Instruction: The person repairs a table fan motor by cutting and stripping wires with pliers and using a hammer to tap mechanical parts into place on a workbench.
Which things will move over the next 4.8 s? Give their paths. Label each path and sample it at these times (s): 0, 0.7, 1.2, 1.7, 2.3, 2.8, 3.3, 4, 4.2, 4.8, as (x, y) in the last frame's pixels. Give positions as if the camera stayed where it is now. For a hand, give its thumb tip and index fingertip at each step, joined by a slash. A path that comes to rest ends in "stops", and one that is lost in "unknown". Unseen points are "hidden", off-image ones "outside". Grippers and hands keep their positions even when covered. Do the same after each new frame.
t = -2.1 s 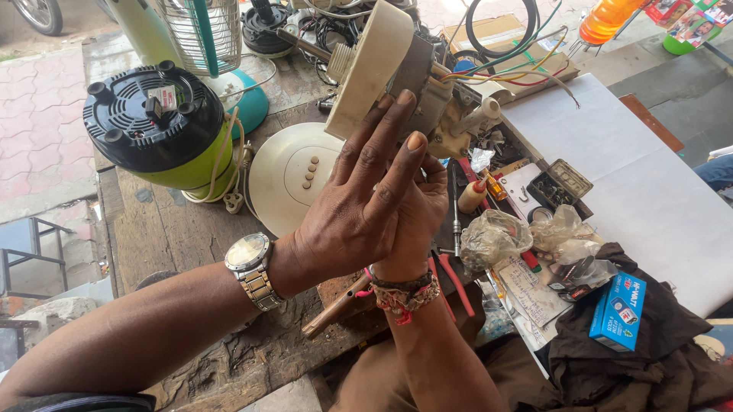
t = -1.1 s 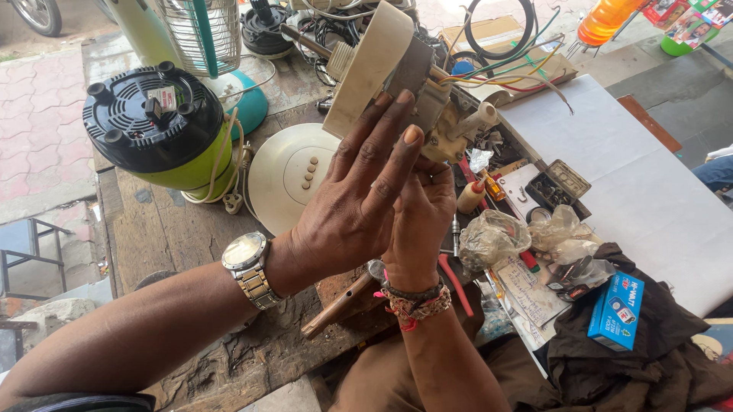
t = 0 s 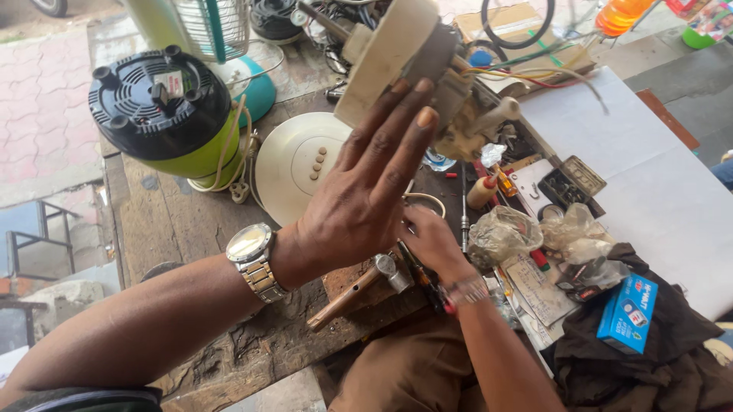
left hand: (395, 181)/(418, 120) (398, 171)/(419, 122) (392, 171)/(424, 110) (390, 176)/(425, 104) (385, 181)/(421, 108) (404, 178)/(421, 109) (401, 176)/(426, 107) (410, 173)/(423, 107) stops
right hand: (396, 233)/(398, 220) (355, 312)/(366, 259) (356, 234)/(352, 223) (366, 239)/(363, 238) (373, 238)/(372, 237) (422, 170)/(426, 167) (417, 152)/(412, 142) (418, 146)/(413, 131) (418, 147)/(412, 133) (417, 152)/(412, 136)

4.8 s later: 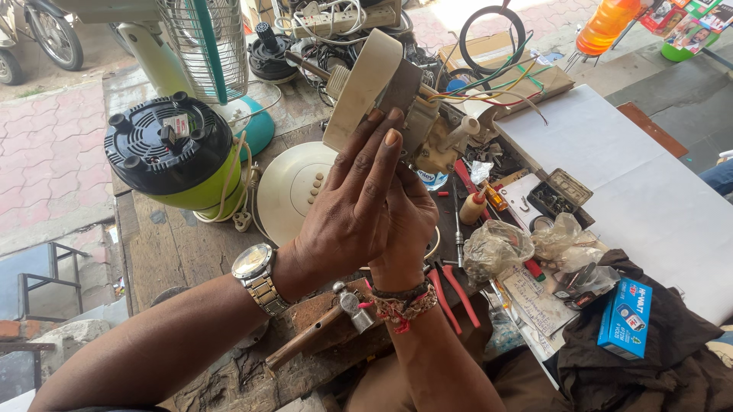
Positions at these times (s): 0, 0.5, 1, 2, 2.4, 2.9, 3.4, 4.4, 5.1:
left hand: (387, 192)/(390, 133) (385, 195)/(391, 134) (384, 192)/(389, 132) (375, 189)/(383, 123) (374, 188)/(382, 124) (378, 189)/(383, 123) (371, 190)/(383, 121) stops
right hand: (396, 172)/(391, 158) (396, 171)/(388, 159) (392, 187)/(387, 170) (383, 191)/(382, 168) (386, 190)/(385, 168) (386, 179)/(381, 159) (384, 194)/(382, 164) stops

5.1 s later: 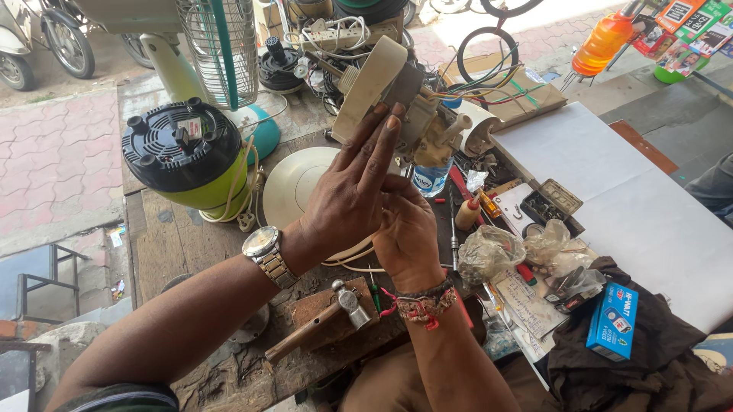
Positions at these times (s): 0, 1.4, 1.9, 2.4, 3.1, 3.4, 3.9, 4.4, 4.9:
red-handled pliers: (463, 309) (433, 283) (447, 280) (519, 289) (440, 206) (443, 206) (437, 204) stops
left hand: (375, 187)/(390, 116) (370, 176)/(387, 120) (365, 175)/(388, 118) (369, 174)/(394, 120) (363, 177)/(392, 118) (365, 177)/(392, 118) (365, 175)/(389, 117) (365, 178)/(392, 118) (371, 186)/(392, 118)
right hand: (383, 191)/(380, 163) (439, 320)/(449, 282) (473, 311)/(468, 299) (533, 347)/(525, 327) (459, 245)/(444, 202) (459, 245)/(448, 212) (458, 242)/(431, 200) (459, 242)/(441, 198) (453, 245)/(441, 206)

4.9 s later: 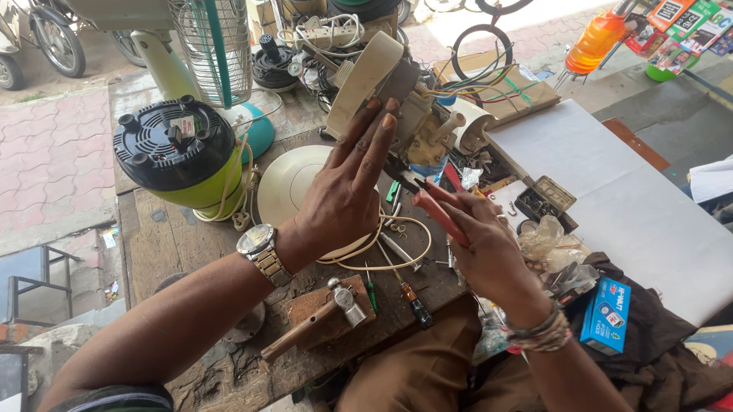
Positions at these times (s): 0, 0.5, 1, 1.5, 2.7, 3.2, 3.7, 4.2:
red-handled pliers: (431, 203) (429, 208) (428, 206) (427, 204) (425, 205) (431, 204) (422, 233) (439, 261)
left hand: (365, 184)/(386, 116) (361, 182)/(385, 116) (362, 185)/(381, 115) (362, 186)/(383, 114) (361, 185)/(380, 115) (358, 187)/(380, 115) (363, 187)/(378, 116) (375, 195)/(398, 132)
right hand: (447, 243)/(436, 204) (439, 240)/(433, 203) (444, 243)/(428, 208) (447, 234)/(431, 200) (446, 236)/(430, 211) (446, 240)/(431, 235) (435, 265)/(423, 237) (432, 291)/(445, 268)

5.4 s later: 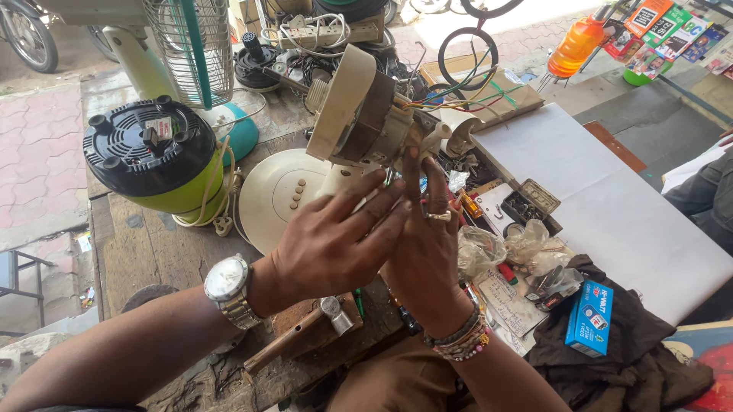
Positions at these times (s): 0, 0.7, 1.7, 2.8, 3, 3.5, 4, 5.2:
cream table fan with exposed motor: (369, 124) (367, 152) (358, 177) (356, 169) (357, 168) (360, 168) (356, 167) (354, 162)
green-handled screwdriver: (359, 301) (359, 301) (359, 301) (359, 301) (359, 301) (377, 300) (478, 75) (396, 58)
left hand: (383, 226)/(402, 199) (384, 96)/(388, 77) (410, 110)/(435, 94) (393, 91)/(404, 92) (392, 94)/(416, 90) (394, 85)/(420, 65) (408, 71)/(424, 52) (409, 81)/(405, 67)
right hand: (387, 222)/(389, 177) (320, 292)/(300, 254) (306, 315)/(289, 291) (388, 292)/(385, 283) (370, 308)/(366, 305) (385, 308)/(373, 304) (483, 83)/(506, 56) (418, 57)/(401, 31)

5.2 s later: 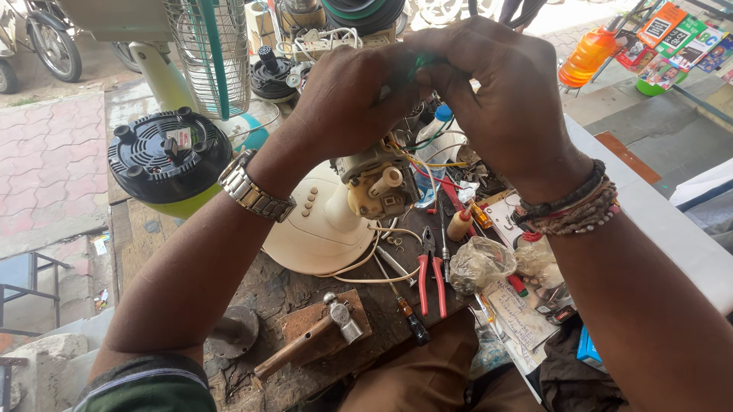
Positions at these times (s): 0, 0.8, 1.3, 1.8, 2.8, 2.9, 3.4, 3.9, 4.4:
cream table fan with exposed motor: (366, 167) (366, 168) (371, 168) (368, 168) (372, 167) (367, 170) (370, 168) (381, 167) (382, 166)
red-handled pliers: (429, 268) (429, 268) (429, 268) (427, 266) (376, 306) stops
green-handled screwdriver: (410, 69) (402, 68) (405, 67) (408, 61) (411, 59) (393, 52) (395, 54) (399, 57) (397, 44)
crumpled clear plastic bag of parts: (481, 263) (481, 263) (481, 263) (481, 263) (481, 263) (481, 263) (528, 265) (515, 288) (515, 288)
left hand: (421, 89)/(417, 75) (417, 89)/(402, 72) (421, 80)/(398, 71) (416, 75)/(406, 58) (412, 67)/(401, 64) (406, 56)/(399, 60) (404, 61)/(397, 60) (408, 64)/(398, 70) (416, 62)/(401, 57)
right hand: (431, 67)/(414, 43) (434, 74)/(428, 40) (432, 234)/(436, 222) (410, 301)/(425, 273) (441, 280)/(463, 258) (466, 267)/(498, 236) (544, 263)/(534, 255) (454, 267)/(453, 259) (450, 267)/(451, 262)

